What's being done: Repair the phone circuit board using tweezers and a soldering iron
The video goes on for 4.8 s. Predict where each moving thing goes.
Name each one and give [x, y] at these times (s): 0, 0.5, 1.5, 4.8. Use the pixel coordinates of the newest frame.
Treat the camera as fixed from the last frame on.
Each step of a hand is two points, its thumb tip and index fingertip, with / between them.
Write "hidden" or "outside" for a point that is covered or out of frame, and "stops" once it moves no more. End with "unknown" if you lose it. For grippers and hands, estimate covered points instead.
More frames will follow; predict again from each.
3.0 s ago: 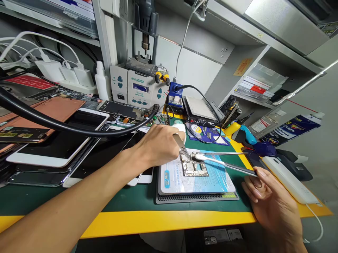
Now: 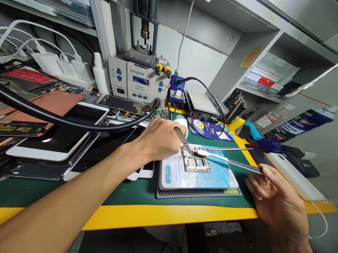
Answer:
left hand: [172, 139]/[175, 143] [171, 139]/[175, 143] [171, 139]/[174, 143] [180, 133]/[174, 135]

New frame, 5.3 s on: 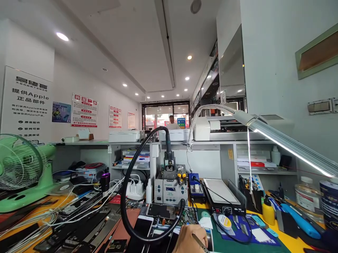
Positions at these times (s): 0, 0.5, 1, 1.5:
metal tweezers: [201, 244] [203, 248] [202, 252] outside

